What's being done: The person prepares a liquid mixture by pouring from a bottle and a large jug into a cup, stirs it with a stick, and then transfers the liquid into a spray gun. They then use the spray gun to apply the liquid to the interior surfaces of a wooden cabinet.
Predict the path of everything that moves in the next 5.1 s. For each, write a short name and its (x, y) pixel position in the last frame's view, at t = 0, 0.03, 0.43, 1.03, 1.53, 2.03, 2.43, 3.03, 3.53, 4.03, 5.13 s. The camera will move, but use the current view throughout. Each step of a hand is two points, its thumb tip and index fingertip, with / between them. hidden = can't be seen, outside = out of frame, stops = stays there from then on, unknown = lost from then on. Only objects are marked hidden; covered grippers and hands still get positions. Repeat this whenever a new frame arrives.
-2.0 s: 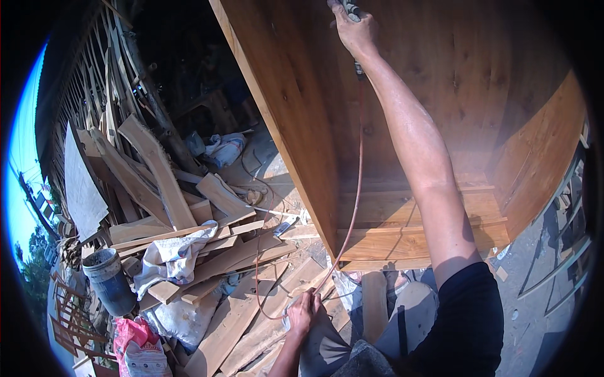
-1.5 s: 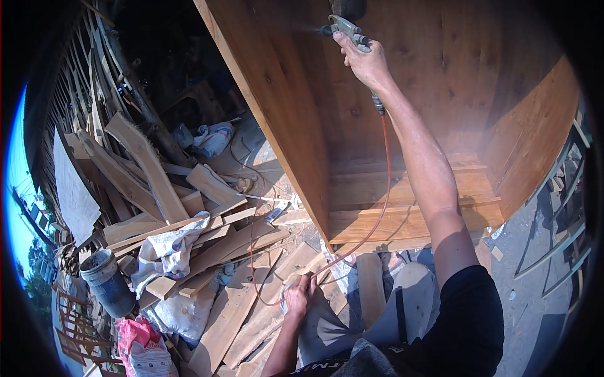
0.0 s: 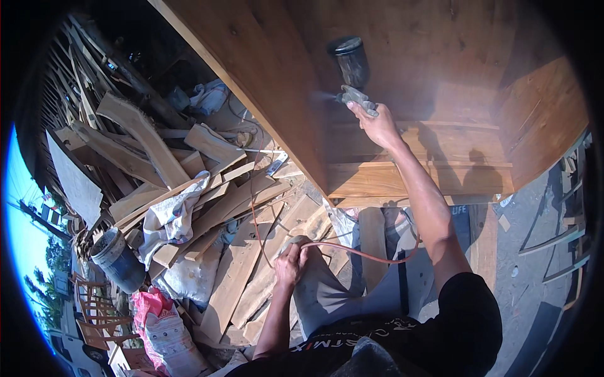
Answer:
metal spray gun with cup: (355, 92) (355, 88) (343, 8) outside outside (354, 96) (361, 141) (357, 71) outside hidden (361, 193)
orange air hose: (349, 250) (350, 249) (359, 237) (344, 201) (296, 330) (284, 362) (307, 349) (291, 374) outside outside (299, 371)
left hand: (306, 249)/(303, 243) (307, 248)/(304, 242) (311, 243)/(309, 238) (309, 241)/(306, 235) (257, 337)/(255, 327) (243, 351)/(244, 345) (267, 354)/(266, 343) (240, 351)/(240, 340) (241, 353)/(243, 339) (225, 347)/(227, 335) (258, 362)/(257, 351)
right hand: (348, 105)/(360, 124) (348, 98)/(359, 117) (331, 21)/(348, 48) outside outside/(325, 13) (344, 106)/(354, 120) (353, 147)/(360, 159) (351, 84)/(359, 106) outside unknown

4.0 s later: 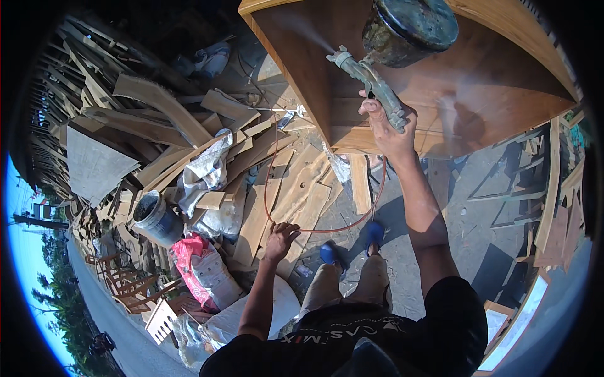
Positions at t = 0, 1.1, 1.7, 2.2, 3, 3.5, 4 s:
metal spray gun with cup: (368, 72) (355, 150) (344, 169) (375, 171) (358, 169) (360, 166) (396, 170)
orange air hose: (326, 231) (332, 245) (332, 247) (345, 225) (341, 217) (346, 215) (348, 212)
left hand: (299, 234)/(297, 228) (307, 247)/(306, 241) (317, 249)/(317, 244) (335, 219)/(335, 215) (332, 213)/(331, 209) (332, 211)/(331, 208) (336, 205)/(335, 202)
right hand: (363, 101)/(362, 97) (351, 157)/(356, 160) (340, 175)/(345, 178) (369, 174)/(372, 178) (354, 173)/(358, 177) (355, 171)/(360, 173) (389, 173)/(392, 176)

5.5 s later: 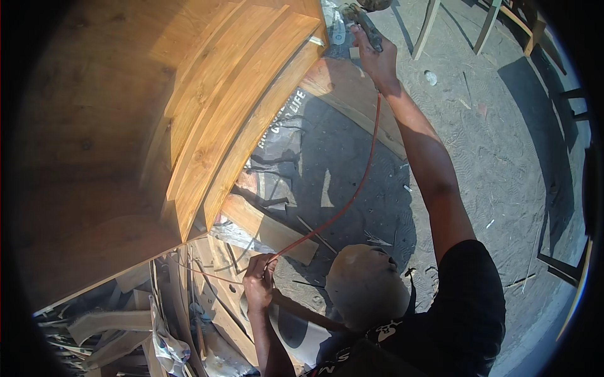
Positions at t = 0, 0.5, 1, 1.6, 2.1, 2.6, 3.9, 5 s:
metal spray gun with cup: (366, 21) (376, 28) hidden hidden outside hidden (228, 109) (229, 286)
orange air hose: (321, 228) (326, 242) (340, 233) (321, 232) (319, 237) (301, 219) (286, 272) (271, 367)
left hand: (274, 261)/(271, 255) (273, 259)/(271, 254) (275, 246)/(272, 239) (269, 248)/(267, 241) (267, 264)/(264, 258) (270, 256)/(266, 250) (266, 281)/(262, 276) (282, 305)/(284, 290)
right hand: (353, 29)/(355, 31) (368, 37)/(374, 48) unknown

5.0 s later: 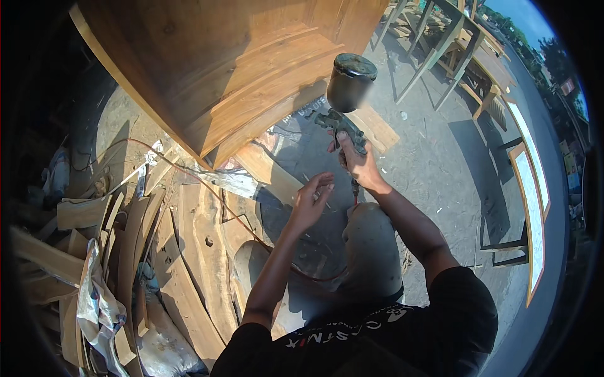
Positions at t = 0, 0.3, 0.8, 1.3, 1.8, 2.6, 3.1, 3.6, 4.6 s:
metal spray gun with cup: (341, 117) (318, 124) (298, 135) (281, 138) (235, 179) (165, 52) hidden (192, 139) (262, 149)
orange air hose: (300, 271) (306, 290) (297, 295) (289, 296) (282, 249) (264, 314) (261, 315) (262, 315) (284, 296)
left hand: (329, 186)/(329, 176) (322, 188)/(328, 181) (309, 191)/(314, 183) (307, 200)/(313, 194) (274, 251)/(270, 246) (229, 289)/(214, 282) (231, 282)/(220, 274) (221, 293)/(211, 286) (250, 282)/(242, 274)
right hand: (341, 133)/(330, 139) (315, 138)/(305, 148) (299, 150)/(289, 157) (287, 151)/(278, 160) (239, 197)/(250, 200) (157, 84)/(184, 84) unknown

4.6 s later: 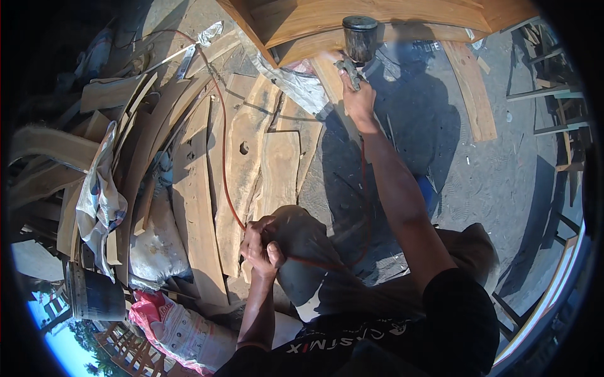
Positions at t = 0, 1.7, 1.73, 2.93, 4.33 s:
metal spray gun with cup: (352, 65) (453, 47) (448, 46) (323, 49) (476, 39)
orange air hose: (307, 261) (378, 182) (375, 185) (343, 232) (400, 165)
left hand: (274, 239)/(269, 217) (346, 186)/(332, 168) (345, 189)/(331, 170) (327, 233)/(319, 210) (352, 186)/(348, 163)
right hand: (341, 72)/(349, 83) (445, 48)/(446, 59) (441, 49)/(443, 58) (317, 60)/(326, 62) (468, 38)/(469, 47)

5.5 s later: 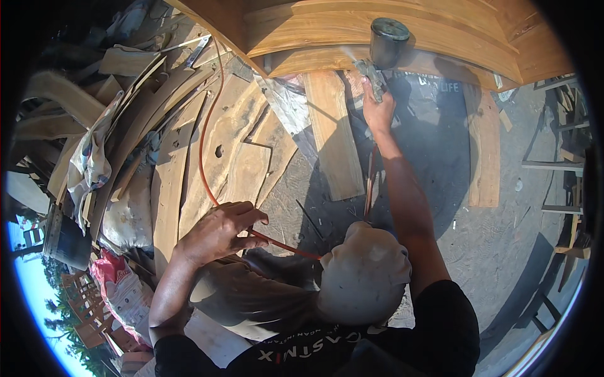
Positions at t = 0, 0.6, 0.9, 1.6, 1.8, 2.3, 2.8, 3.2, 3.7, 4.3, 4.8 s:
metal spray gun with cup: (373, 71) (314, 82) (308, 81) (300, 75) (286, 45) (318, 65) (492, 101) (510, 113) (510, 98) (524, 124) (508, 118)
orange air hose: (285, 247) (275, 261) (277, 264) (275, 260) (275, 255) (275, 256) (317, 227) (350, 215) (370, 199) (379, 197) (362, 207)
left hand: (264, 245)/(263, 220) (256, 263)/(253, 238) (257, 264)/(255, 240) (258, 261)/(256, 235) (260, 258)/(258, 232) (256, 252)/(255, 228) (276, 222)/(275, 201) (297, 207)/(294, 190) (302, 195)/(299, 181) (298, 189)/(296, 176) (297, 188)/(296, 171)
right hand: (363, 80)/(366, 83) (307, 97)/(312, 100) (301, 95)/(307, 99) (292, 89)/(301, 91) (275, 60)/(289, 65) (310, 79)/(315, 82) (483, 98)/(480, 105) (502, 109)/(498, 121) (501, 93)/(500, 99) (515, 120)/(508, 124) (501, 120)/(495, 121)

